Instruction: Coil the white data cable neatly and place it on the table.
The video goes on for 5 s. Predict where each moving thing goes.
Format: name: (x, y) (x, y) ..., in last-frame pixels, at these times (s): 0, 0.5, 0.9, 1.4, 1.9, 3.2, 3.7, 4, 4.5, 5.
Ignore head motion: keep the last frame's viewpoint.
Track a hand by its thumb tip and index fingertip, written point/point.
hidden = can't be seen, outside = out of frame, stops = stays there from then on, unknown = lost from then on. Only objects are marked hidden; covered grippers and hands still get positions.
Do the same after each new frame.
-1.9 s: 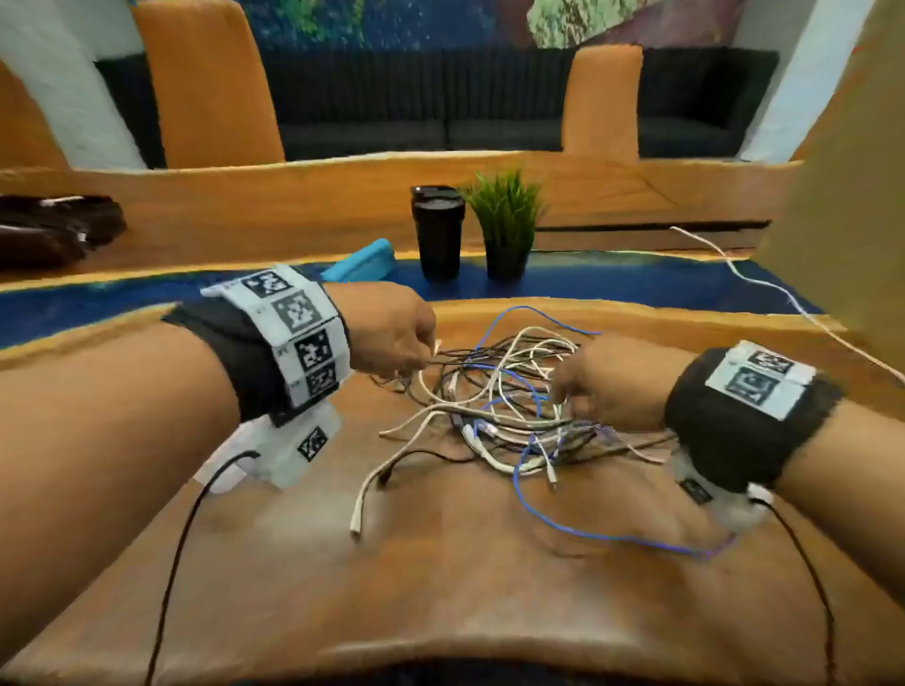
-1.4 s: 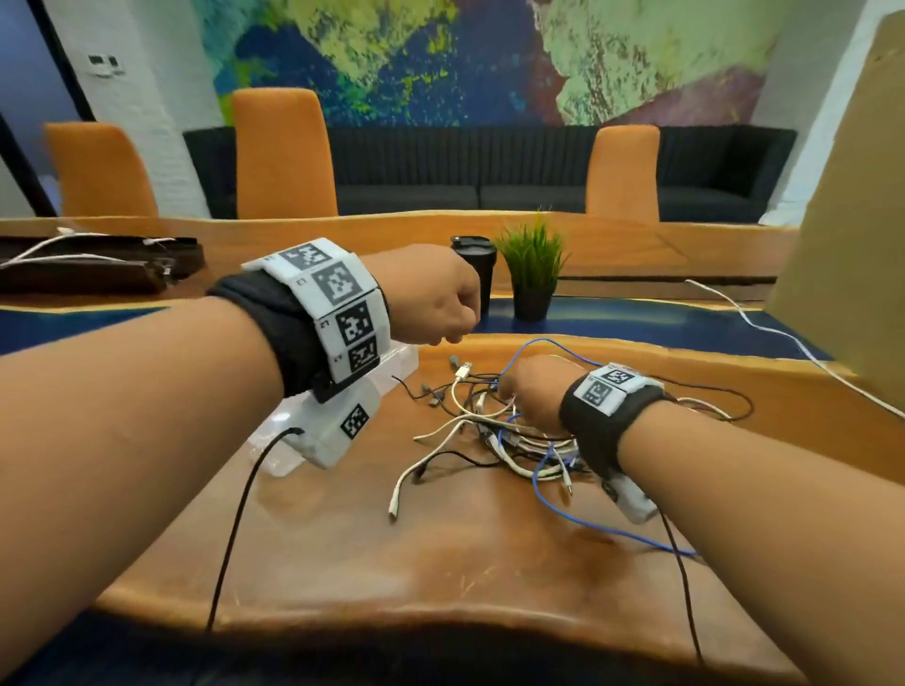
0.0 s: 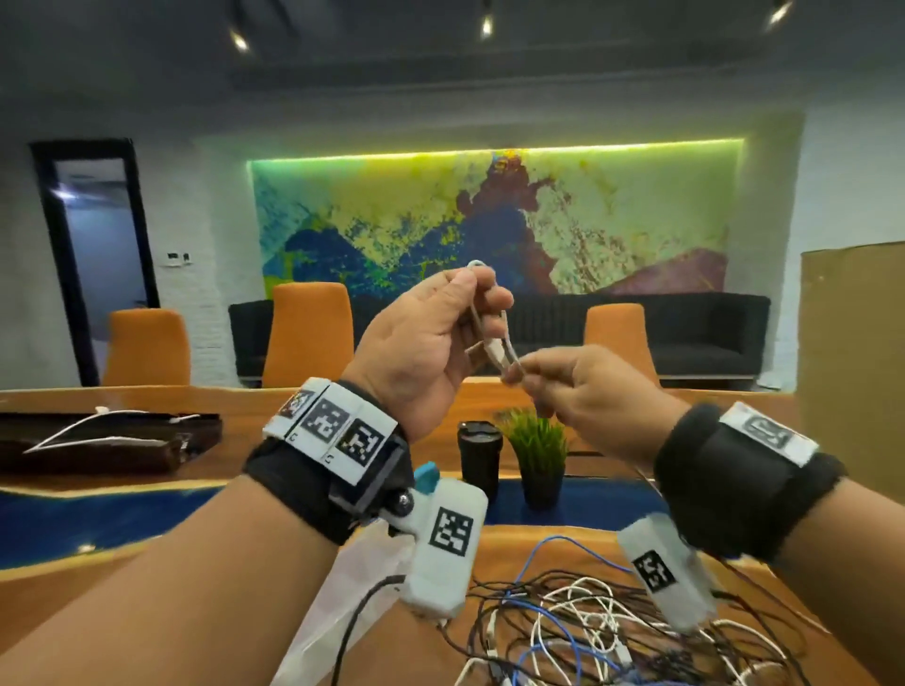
white data cable: (505, 337) (499, 395) (498, 413) (468, 362) (485, 425) (479, 404) (498, 452) (486, 445) (503, 451) (495, 432)
left hand: (471, 276)/(494, 281) (466, 318)/(487, 333) (495, 398)/(501, 418) (429, 339)/(444, 370) (483, 419)/(492, 435) (465, 365)/(497, 383) (487, 429)/(500, 471) (474, 408)/(486, 450) (479, 411)/(504, 439) (473, 403)/(503, 413)
right hand: (525, 376)/(506, 385) (522, 430)/(535, 449) (506, 428)/(515, 445) (532, 371)/(523, 393) (491, 462)/(511, 479) (484, 496)/(478, 494) (534, 390)/(523, 419) (508, 428)/(482, 405) (505, 411)/(489, 425) (509, 404)/(486, 400)

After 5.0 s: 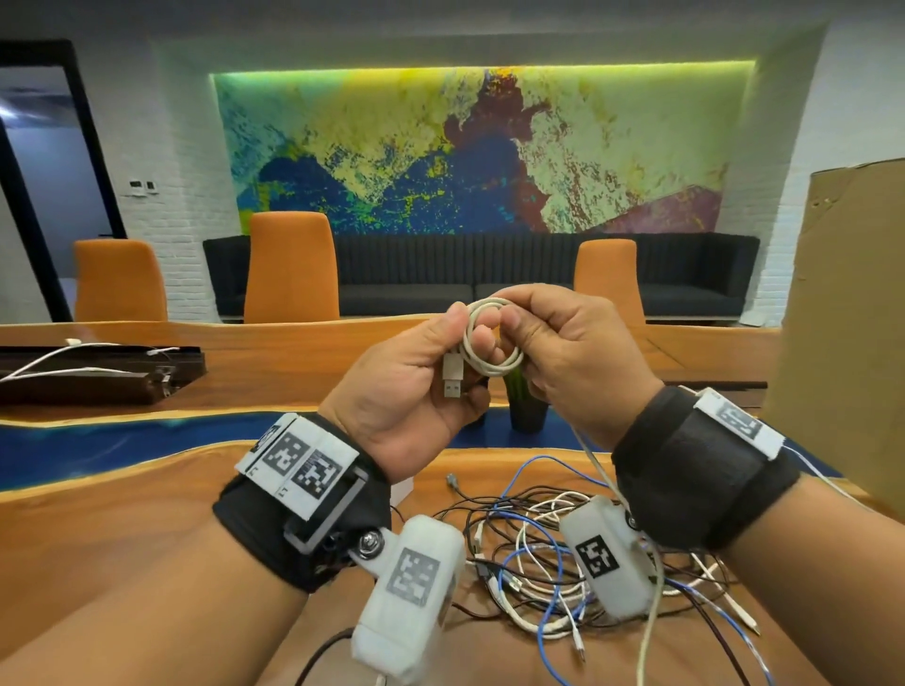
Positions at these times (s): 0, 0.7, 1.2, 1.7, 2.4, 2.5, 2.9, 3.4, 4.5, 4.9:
white data cable: (489, 338) (477, 304) (507, 348) (505, 368) (502, 394) (503, 396) (468, 389) (479, 390) (475, 380) (483, 384)
left hand: (466, 306)/(499, 316) (469, 295)/(491, 310) (495, 314)/(509, 350) (493, 328)/(505, 358) (489, 385)/(505, 375) (490, 386)/(504, 374) (454, 376)/(472, 371) (467, 375)/(486, 372) (460, 367)/(473, 373) (472, 372)/(484, 370)
right hand: (504, 309)/(479, 305) (481, 402)/(471, 422) (517, 332)/(525, 325) (512, 345)/(487, 331) (512, 377)/(499, 365) (515, 387)/(501, 368) (540, 392)/(529, 392) (503, 416)/(503, 437) (531, 383)/(519, 388) (539, 376)/(526, 374)

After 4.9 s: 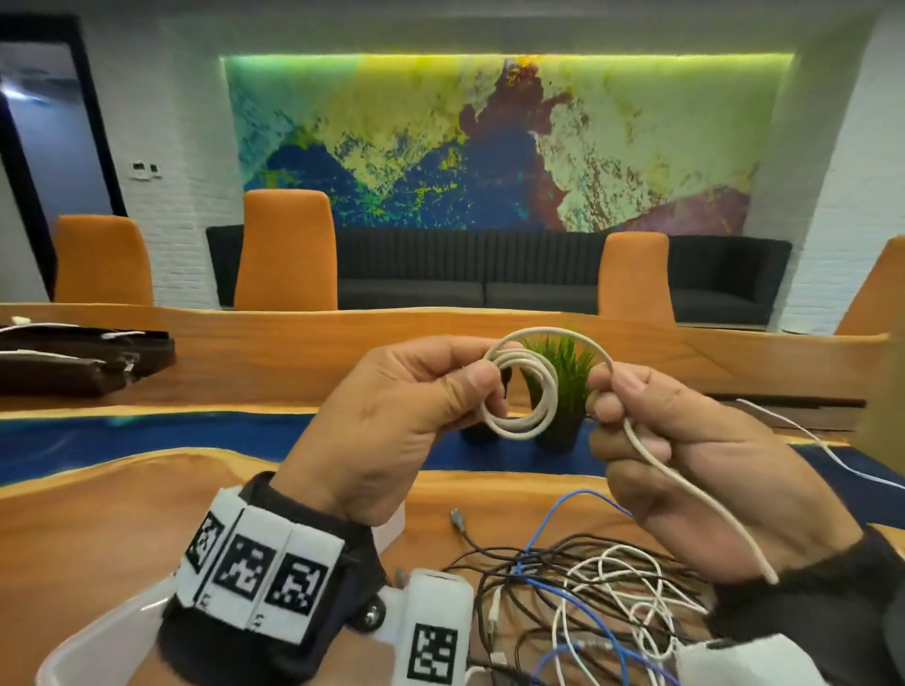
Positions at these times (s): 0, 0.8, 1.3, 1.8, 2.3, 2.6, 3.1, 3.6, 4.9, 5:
white data cable: (520, 392) (565, 449) (562, 415) (492, 377) (520, 403) (505, 375) (579, 421) (584, 405) (541, 416) (534, 415)
left hand: (502, 372)/(522, 369) (549, 431)/(579, 422) (532, 394)/(561, 382) (468, 362)/(497, 350) (498, 387)/(520, 392) (479, 362)/(511, 376) (554, 402)/(579, 410) (546, 379)/(567, 394) (520, 378)/(540, 399) (520, 377)/(536, 394)
right hand: (623, 383)/(596, 378) (635, 370)/(615, 371) (586, 396)/(549, 386) (582, 412)/(560, 421) (665, 354)/(650, 378) (607, 394)/(588, 403) (655, 363)/(642, 351) (611, 434)/(557, 428) (548, 439)/(539, 433) (547, 451)/(526, 424)

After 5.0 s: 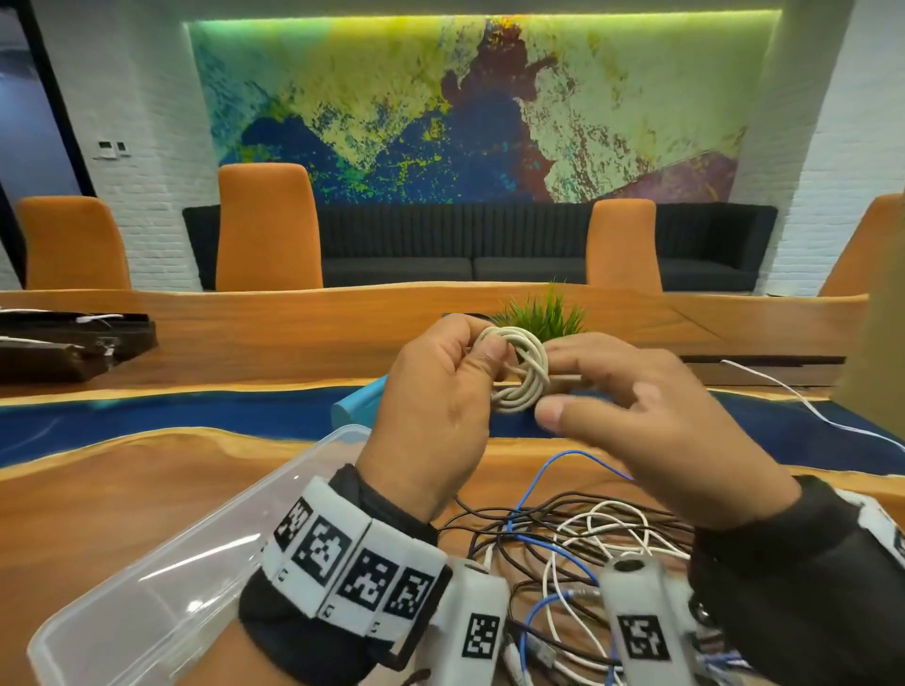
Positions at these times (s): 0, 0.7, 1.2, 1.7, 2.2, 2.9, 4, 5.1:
white data cable: (519, 369) (558, 366) (601, 424) (622, 432) (563, 374) (601, 374) (571, 329) (614, 359)
left hand: (505, 332)/(521, 350) (514, 338)/(529, 348) (570, 401)/(565, 401) (592, 403)/(585, 338) (517, 339)/(527, 349) (535, 355)/(562, 366) (520, 333)/(546, 322) (582, 358)/(594, 359)
right hand: (532, 402)/(511, 378) (536, 392)/(528, 376) (572, 342)/(559, 388) (558, 356)/(548, 384) (513, 398)/(516, 382) (568, 374)/(552, 358) (545, 360)/(548, 336) (582, 353)/(570, 334)

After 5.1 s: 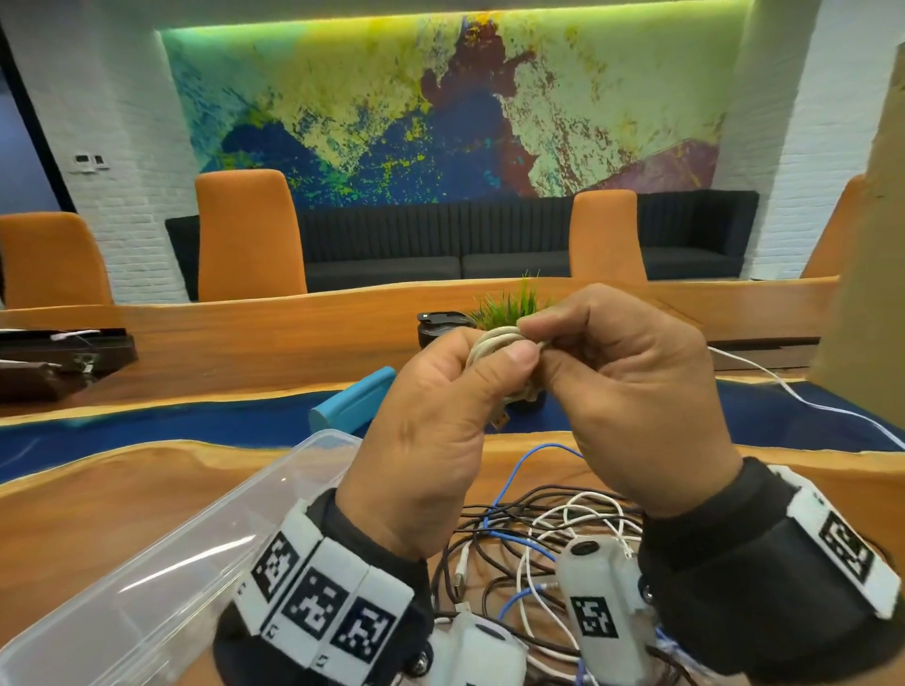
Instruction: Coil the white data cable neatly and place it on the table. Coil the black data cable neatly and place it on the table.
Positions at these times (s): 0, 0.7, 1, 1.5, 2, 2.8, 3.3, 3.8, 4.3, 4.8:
white data cable: (499, 354) (581, 296) (627, 309) (798, 457) (732, 507) (742, 516) stops
black data cable: hidden hidden hidden hidden hidden hidden hidden (561, 278) (578, 268) (574, 146)
left hand: (528, 352)/(542, 353) (447, 365)/(471, 355) (471, 341)/(484, 324) (552, 452)/(525, 428) (568, 496)/(546, 455) (510, 472)/(531, 481) (487, 587)/(509, 582) (394, 365)/(421, 380) (387, 324)/(444, 349) (424, 330)/(468, 338)
right hand: (532, 348)/(517, 329) (602, 287)/(608, 269) (628, 281)/(647, 262) (795, 436)/(795, 433) (736, 491)/(726, 489) (763, 475)/(775, 486) (605, 646)/(598, 633) (678, 228)/(670, 247) (689, 285)/(677, 301) (699, 193)/(671, 217)

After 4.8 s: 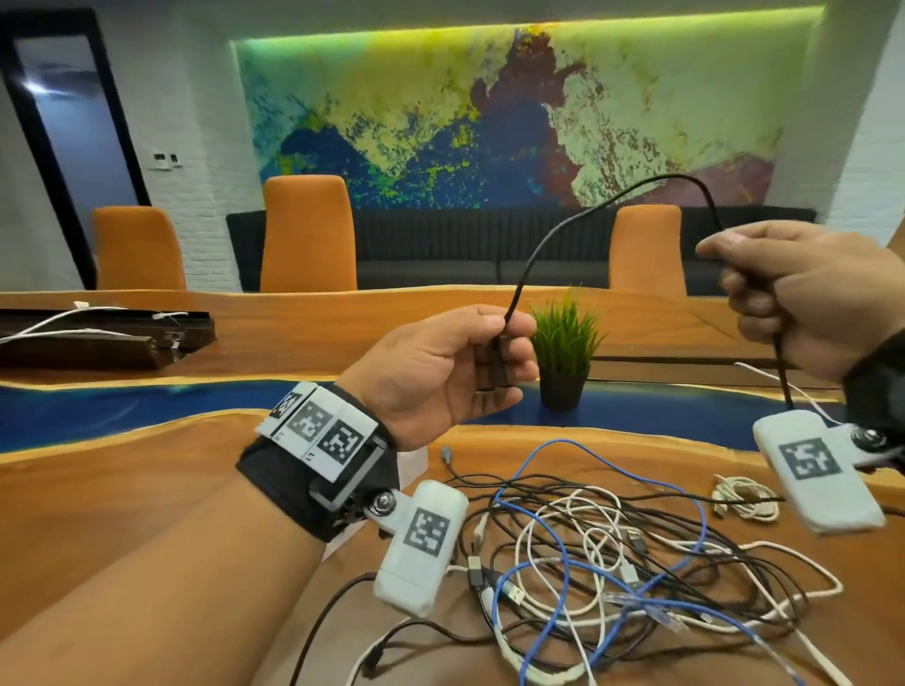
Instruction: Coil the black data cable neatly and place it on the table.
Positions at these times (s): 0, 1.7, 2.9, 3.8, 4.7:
black data cable: (622, 194) hidden (540, 328) (537, 344) (547, 337)

